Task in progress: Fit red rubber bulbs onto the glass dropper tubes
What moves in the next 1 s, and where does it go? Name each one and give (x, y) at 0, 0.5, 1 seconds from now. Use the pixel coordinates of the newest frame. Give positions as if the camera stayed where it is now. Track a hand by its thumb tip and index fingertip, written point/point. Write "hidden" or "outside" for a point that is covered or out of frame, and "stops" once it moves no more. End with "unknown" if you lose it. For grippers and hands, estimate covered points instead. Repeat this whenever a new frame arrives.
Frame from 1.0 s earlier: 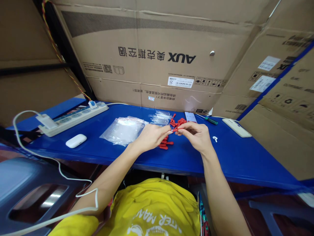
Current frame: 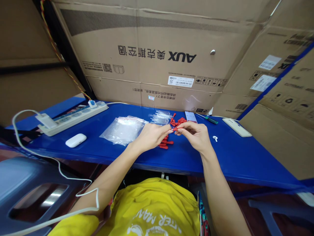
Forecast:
red rubber bulb: (176, 130) (177, 124) (177, 112)
clear glass dropper tube: (171, 130) (171, 128) (174, 123)
left hand: (171, 132)/(165, 136) (171, 128)/(171, 132) (176, 126)/(175, 133)
right hand: (177, 130)/(178, 130) (179, 124)/(178, 121) (176, 120)/(174, 126)

